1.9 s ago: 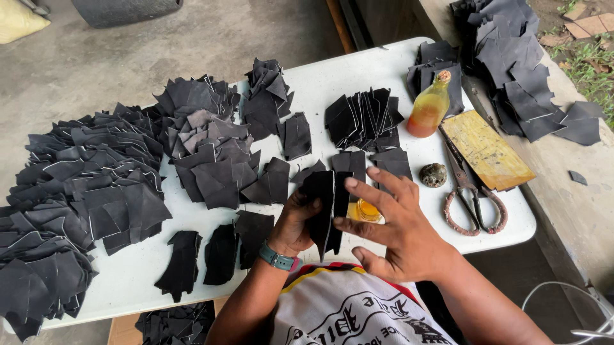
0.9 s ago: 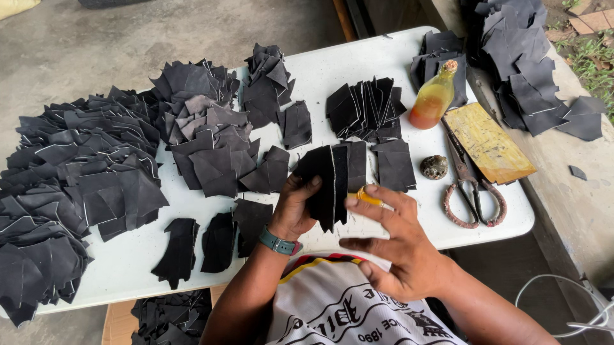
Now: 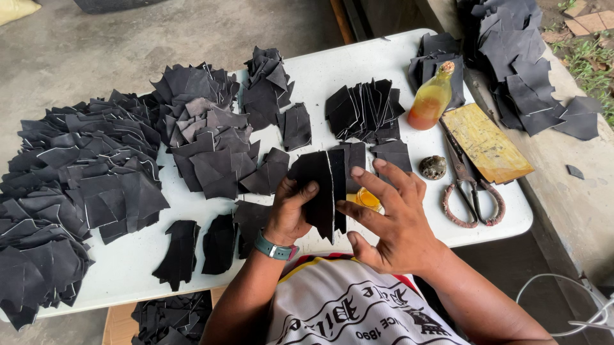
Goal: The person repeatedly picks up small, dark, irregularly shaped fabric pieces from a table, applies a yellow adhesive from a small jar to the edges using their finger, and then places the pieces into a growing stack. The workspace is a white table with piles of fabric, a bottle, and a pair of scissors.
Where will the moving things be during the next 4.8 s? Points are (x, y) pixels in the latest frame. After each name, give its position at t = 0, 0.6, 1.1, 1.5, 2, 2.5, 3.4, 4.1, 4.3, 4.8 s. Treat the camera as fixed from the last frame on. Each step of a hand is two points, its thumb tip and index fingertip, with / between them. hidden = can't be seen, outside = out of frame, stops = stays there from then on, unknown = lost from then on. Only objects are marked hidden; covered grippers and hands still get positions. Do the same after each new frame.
bundle of black fabric pieces: (319, 190) (327, 211) (325, 203) (325, 191) (306, 196) (305, 193) (319, 204) (317, 199) (317, 189) (316, 179)
left hand: (315, 182)/(319, 169) (321, 200)/(331, 184) (319, 194)/(328, 179) (318, 185)/(324, 171) (300, 193)/(300, 178) (301, 190)/(299, 176) (321, 199)/(320, 191) (317, 194)/(321, 192) (316, 185)/(320, 182) (315, 179)/(319, 170)
right hand: (352, 241)/(342, 212) (356, 215)/(345, 179) (354, 246)/(335, 212) (349, 281)/(330, 252) (376, 216)/(369, 197) (372, 216)/(366, 195) (382, 225)/(361, 182) (367, 239)/(346, 198) (360, 245)/(338, 204) (351, 244)/(334, 205)

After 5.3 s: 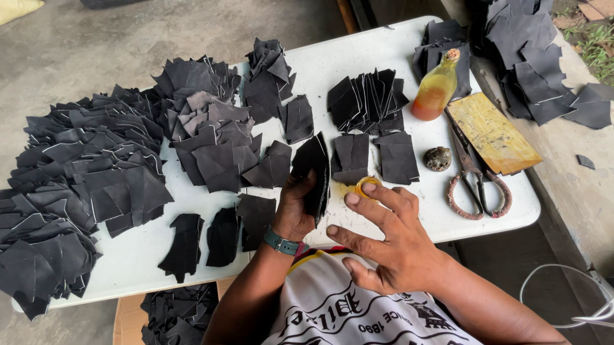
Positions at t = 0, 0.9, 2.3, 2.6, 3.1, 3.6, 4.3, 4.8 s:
bundle of black fabric pieces: (314, 174) (320, 201) (322, 191) (321, 194) (327, 210) (320, 191) (321, 209) (288, 190)
left hand: (311, 173)/(315, 165) (320, 199)/(320, 185) (315, 185)/(314, 170) (314, 188)/(315, 173) (320, 198)/(327, 185) (307, 183)/(309, 176) (309, 199)/(315, 186) (281, 186)/(285, 175)
right hand: (346, 258)/(331, 231) (362, 205)/(349, 172) (354, 248)/(344, 210) (354, 244)/(344, 207) (356, 205)/(341, 165) (359, 275)/(339, 243) (413, 162)/(436, 114) (415, 162)/(436, 124)

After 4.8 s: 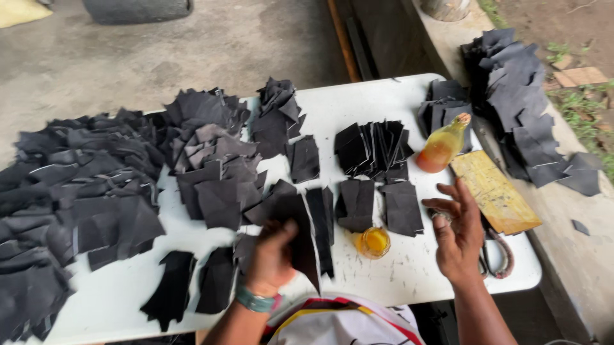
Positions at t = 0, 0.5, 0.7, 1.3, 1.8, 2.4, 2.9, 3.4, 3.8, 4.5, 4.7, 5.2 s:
bundle of black fabric pieces: (299, 228) (280, 134) (297, 113) (368, 91) (369, 105) stops
bundle of black fabric pieces: hidden hidden hidden hidden hidden (342, 143) (350, 167) (342, 236) (338, 273) (324, 225) (331, 228) (340, 246)
left hand: (294, 225)/(297, 212) (266, 125)/(258, 112) (284, 107)/(278, 91) (360, 87)/(353, 78) (352, 122)/(346, 110) (346, 156)/(343, 144) (347, 181)/(349, 164) (331, 242)/(333, 229) (319, 273)/(324, 271) (327, 219)/(328, 207) (325, 215)/(331, 205) (343, 229)/(350, 221)
right hand: (438, 217)/(462, 181) (462, 205)/(495, 175) (447, 193)/(478, 163) (457, 214)/(486, 189) (420, 192)/(445, 156) (369, 172)/(390, 130) (356, 162)/(400, 125) (377, 244)/(384, 199) (365, 271)/(364, 249) (387, 283)/(380, 253) (393, 285)/(386, 260) (404, 267)/(384, 227)

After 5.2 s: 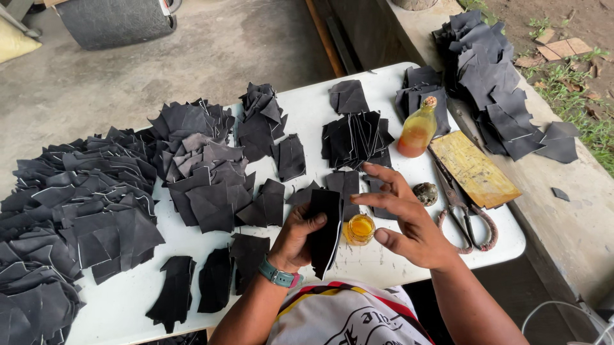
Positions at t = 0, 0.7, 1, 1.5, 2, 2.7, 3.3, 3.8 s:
bundle of black fabric pieces: (323, 231) (320, 229) (321, 232) (318, 229) (311, 215) (312, 217) (314, 220) (308, 212)
left hand: (324, 215)/(331, 206) (319, 215)/(328, 209) (320, 216)/(328, 208) (317, 212)/(323, 206) (306, 205)/(310, 198) (308, 213)/(311, 204) (312, 215)/(316, 204) (304, 210)/(301, 197)
right hand: (376, 237)/(356, 204) (359, 241)/(346, 204) (355, 242)/(342, 203) (349, 262)/(334, 239) (372, 244)/(363, 223) (369, 239)/(361, 224) (350, 262)/(339, 236) (344, 235)/(356, 181)

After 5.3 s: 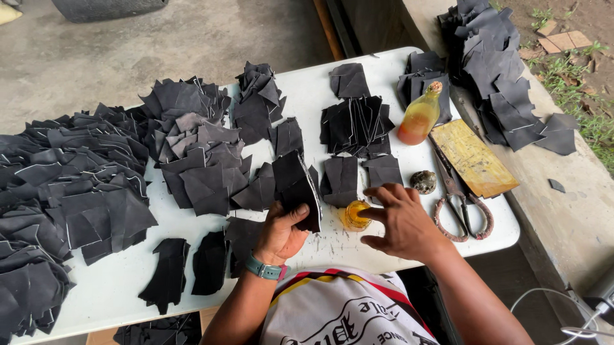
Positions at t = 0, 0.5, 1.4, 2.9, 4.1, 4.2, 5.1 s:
bundle of black fabric pieces: (296, 190) (316, 188) (309, 186) (308, 187) (305, 190) (297, 188) (314, 214)
left hand: (305, 208)/(306, 192) (324, 206)/(327, 195) (318, 202)/(320, 194) (316, 208)/(321, 196) (306, 200)/(307, 187) (302, 196)/(302, 183) (315, 221)/(322, 208)
right hand: (363, 241)/(359, 213) (362, 252)/(350, 206) (346, 240)/(338, 208) (351, 266)/(335, 231) (329, 224)/(350, 173) (328, 248)/(347, 188) (346, 241)/(334, 205)

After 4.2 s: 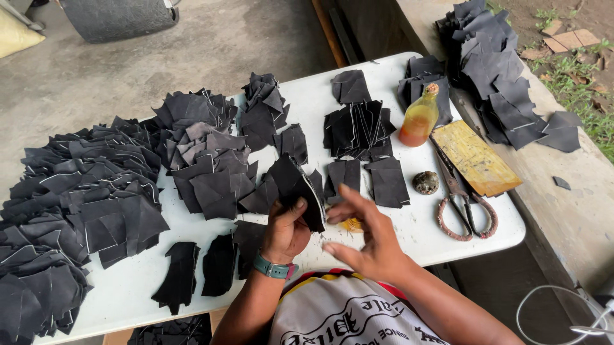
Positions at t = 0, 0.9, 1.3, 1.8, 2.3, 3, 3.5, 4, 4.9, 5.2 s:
bundle of black fabric pieces: (298, 192) (316, 217) (315, 221) (329, 194) (300, 81) (309, 91) (313, 99) stops
bundle of black fabric pieces: hidden hidden hidden hidden hidden hidden (329, 129) (332, 132) (337, 160) (331, 183)
left hand: (304, 200)/(303, 187) (317, 224)/(323, 211) (315, 227)/(321, 214) (328, 198)/(329, 187) (299, 86)/(288, 78) (312, 93)/(299, 77) (326, 138)/(322, 123) (339, 149)/(335, 135) (317, 160)/(306, 137) (300, 169)/(304, 163)
right hand: (328, 248)/(344, 190) (343, 241)/(331, 206) (353, 219)/(342, 183) (359, 217)/(363, 194) (380, 165)/(391, 140) (361, 150)/(371, 126) (356, 139)/(362, 121) (355, 142)/(364, 126) (357, 173)/(373, 124) (348, 194)/(356, 140)

